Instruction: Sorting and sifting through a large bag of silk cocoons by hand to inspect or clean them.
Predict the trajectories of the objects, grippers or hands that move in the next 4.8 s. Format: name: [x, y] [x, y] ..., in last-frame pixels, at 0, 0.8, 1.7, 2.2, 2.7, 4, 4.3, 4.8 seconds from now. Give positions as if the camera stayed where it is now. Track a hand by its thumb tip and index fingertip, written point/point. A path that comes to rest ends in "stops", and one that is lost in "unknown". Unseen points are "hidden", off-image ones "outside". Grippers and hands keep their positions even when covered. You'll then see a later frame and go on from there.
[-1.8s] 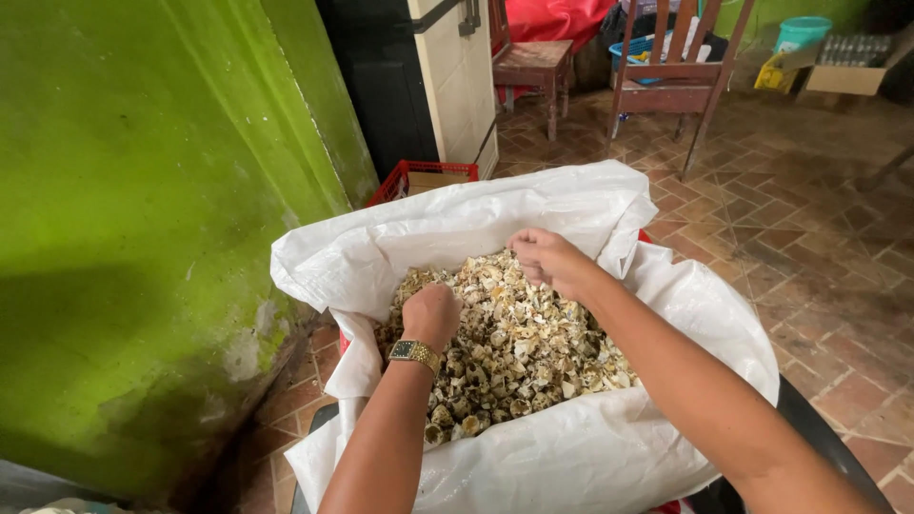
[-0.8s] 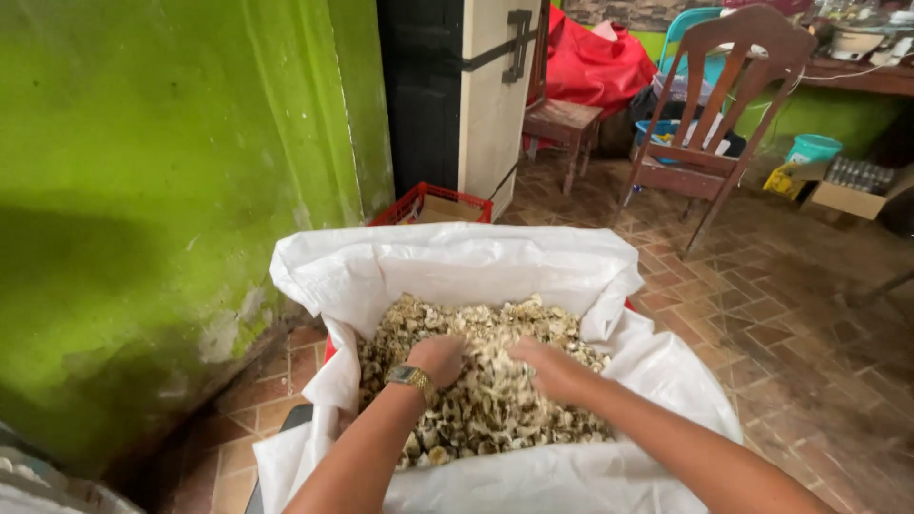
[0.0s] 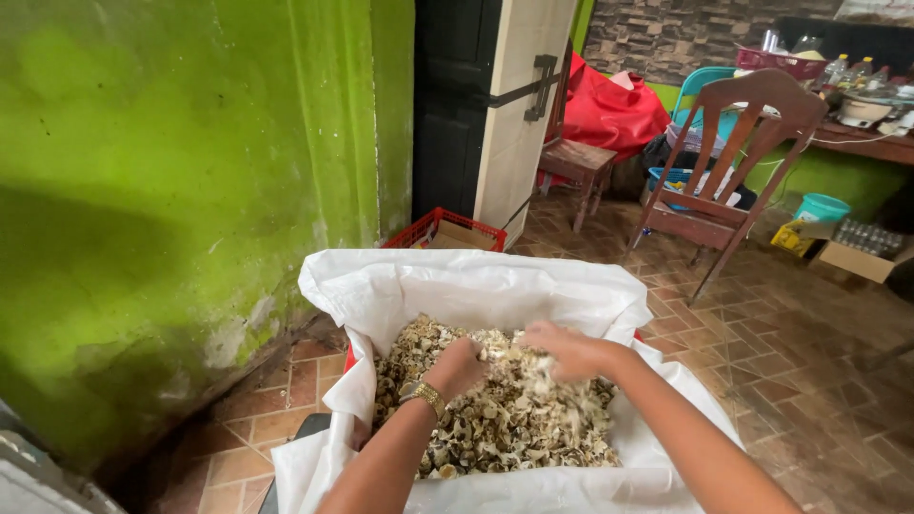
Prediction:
handful of speckled cocoon shells: [520, 360] [496, 344] [504, 344] [505, 352] [501, 341] [504, 341] [494, 340] [476, 362]
left hand: [487, 368]/[484, 374] [507, 361]/[495, 356] [497, 341]/[496, 348] [497, 344]/[504, 353] [490, 329]/[487, 331] [486, 337]/[494, 344] [484, 334]/[492, 342] [463, 334]/[479, 330]
right hand: [549, 369]/[508, 339] [512, 346]/[497, 335] [512, 337]/[504, 341] [509, 355]/[498, 349] [505, 340]/[500, 334] [525, 332]/[512, 329] [497, 353]/[503, 364] [487, 401]/[475, 394]

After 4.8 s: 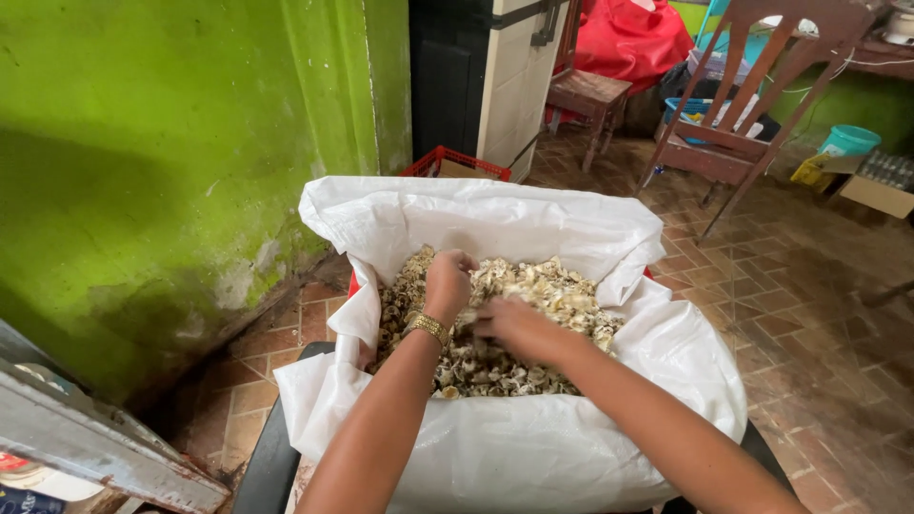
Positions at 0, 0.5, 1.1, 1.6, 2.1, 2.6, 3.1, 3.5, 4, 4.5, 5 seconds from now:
handful of speckled cocoon shells: [478, 303] [507, 285] [504, 276] [517, 276] [500, 273] [512, 281] [510, 275] stops
left hand: [465, 275]/[482, 271] [519, 306]/[514, 280] [503, 276]/[502, 275] [528, 291]/[516, 285] [504, 263]/[493, 261] [517, 284]/[509, 277] [507, 266]/[515, 283] [507, 261]/[515, 284] [504, 263]/[509, 289] [509, 265]/[503, 288] [512, 270]/[502, 288]
right hand: [489, 341]/[477, 335] [505, 281]/[510, 271] [507, 279]/[496, 271] [524, 274]/[517, 276] [498, 287]/[499, 261] [514, 267]/[513, 278] [502, 270]/[502, 267] [513, 265]/[503, 258] [509, 270]/[516, 280] [511, 271]/[511, 273] [520, 265]/[512, 267]

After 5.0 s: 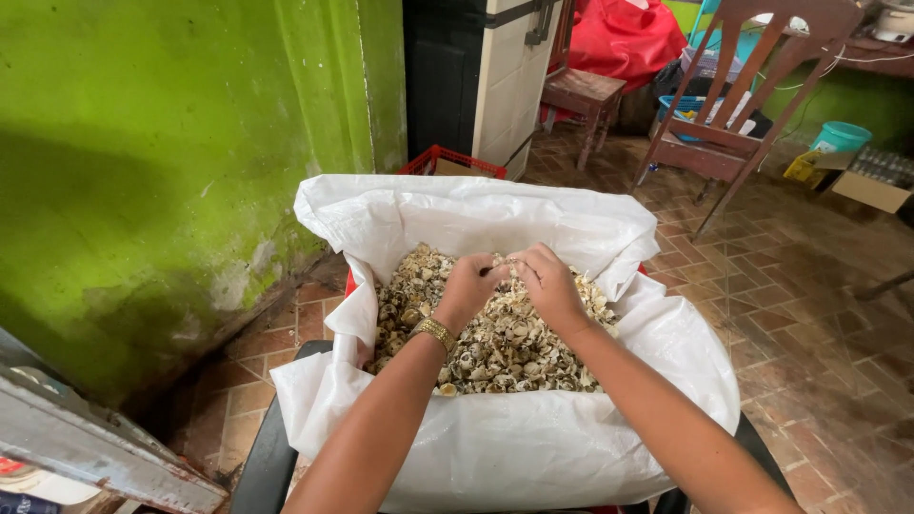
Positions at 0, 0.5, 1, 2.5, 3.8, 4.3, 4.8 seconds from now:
handful of speckled cocoon shells: [507, 267] [510, 268] [487, 279] [506, 272] stops
left hand: [509, 269]/[499, 286] [508, 266]/[500, 280] [490, 276]/[480, 267] [498, 282]/[501, 285] [516, 278]/[506, 273] [500, 270]/[500, 272] [498, 291]/[497, 289]
right hand: [517, 263]/[509, 266] [512, 264]/[523, 279] [514, 293]/[499, 291] [507, 271]/[508, 275] [512, 264]/[503, 272] [512, 268]/[503, 273] [509, 272]/[506, 288]

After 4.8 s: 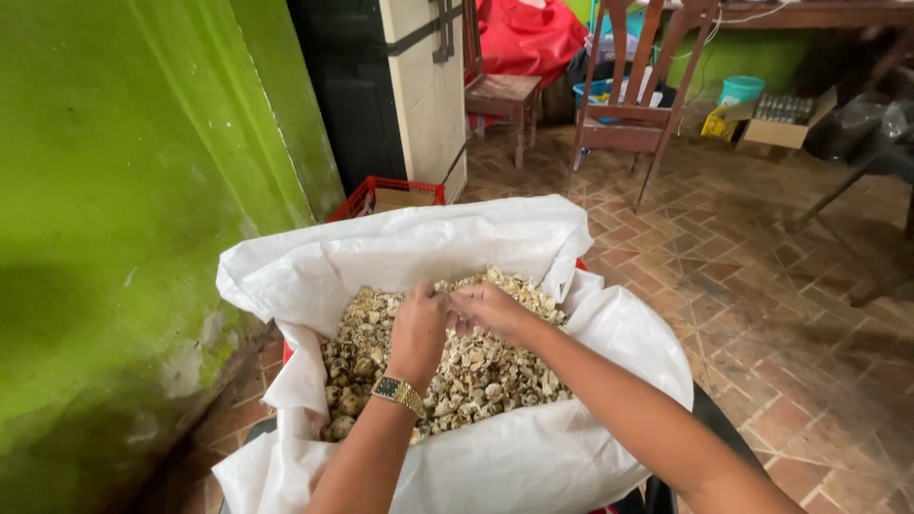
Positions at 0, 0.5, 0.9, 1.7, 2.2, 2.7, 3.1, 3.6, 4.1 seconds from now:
handful of speckled cocoon shells: [448, 301] [461, 328] [458, 335] [462, 328] [470, 350] [466, 327] [471, 321] [458, 347] [458, 359]
left hand: [447, 316]/[446, 314] [436, 311]/[427, 331] [433, 319]/[428, 322] [446, 329]/[445, 332] [453, 367]/[451, 368] [478, 341]/[469, 322] [461, 319]/[466, 321] [442, 321]/[436, 336] [440, 362]/[436, 378]
right hand: [449, 297]/[451, 313] [467, 357]/[467, 352] [479, 366]/[467, 355] [479, 332]/[470, 334] [491, 358]/[488, 360] [477, 323]/[470, 332] [474, 322]/[467, 336] [477, 376]/[480, 375] [488, 386]/[481, 381]

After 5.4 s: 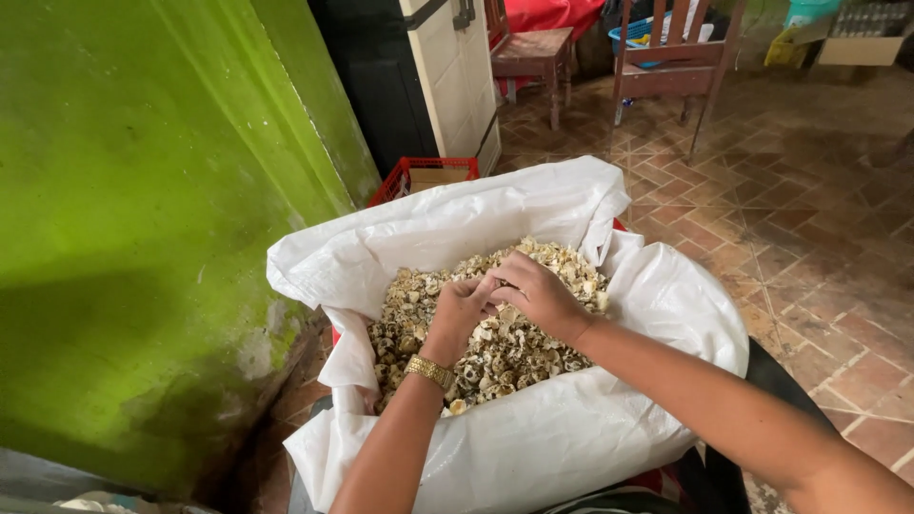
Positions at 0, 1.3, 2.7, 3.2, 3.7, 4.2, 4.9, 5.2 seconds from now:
left hand: [491, 279]/[498, 288] [492, 271]/[494, 274] [496, 271]/[510, 282] [487, 266]/[498, 277] [483, 270]/[496, 278] [486, 267]/[507, 288] [521, 295]/[507, 272] [500, 286]/[501, 282]
right hand: [487, 291]/[484, 273] [499, 271]/[495, 262] [492, 277]/[493, 277] [482, 285]/[479, 263] [479, 285]/[481, 276] [484, 288]/[495, 286] [499, 251]/[509, 277] [499, 267]/[498, 297]

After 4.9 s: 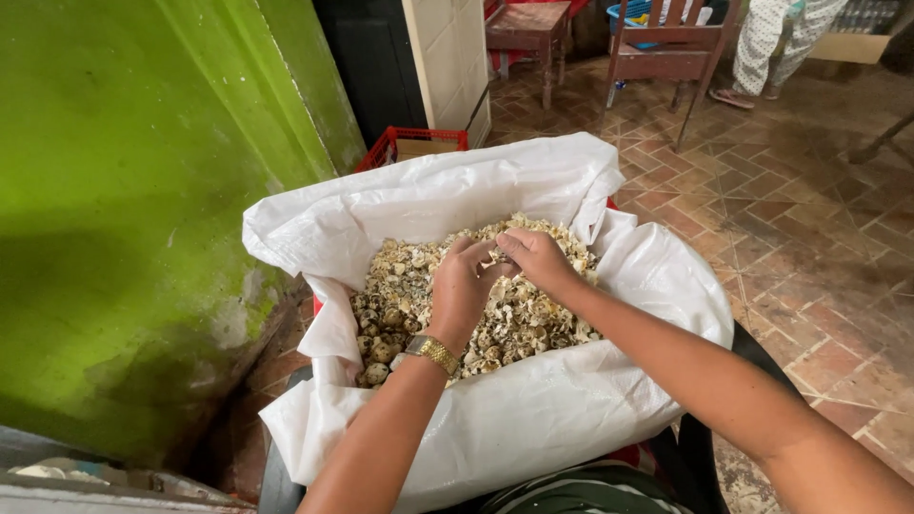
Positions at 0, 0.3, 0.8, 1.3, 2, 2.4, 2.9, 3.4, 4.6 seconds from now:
handful of speckled cocoon shells: [498, 254] [492, 258] [484, 279] [476, 278] [478, 274] [490, 269] [500, 262] stops
left hand: [514, 271]/[500, 247] [493, 261]/[493, 256] [469, 236]/[463, 267] [463, 263]/[453, 282] [474, 275]/[481, 277] [489, 262]/[491, 268] [502, 276]/[498, 267] [501, 262]/[500, 261] [509, 260]/[506, 254]
right hand: [494, 224]/[503, 251] [493, 241]/[490, 272] [494, 304]/[502, 298] [498, 301]/[507, 299] [475, 290]/[476, 271] [489, 274]/[495, 266] [499, 263]/[497, 268] [503, 256]/[498, 267] [500, 253]/[496, 258]

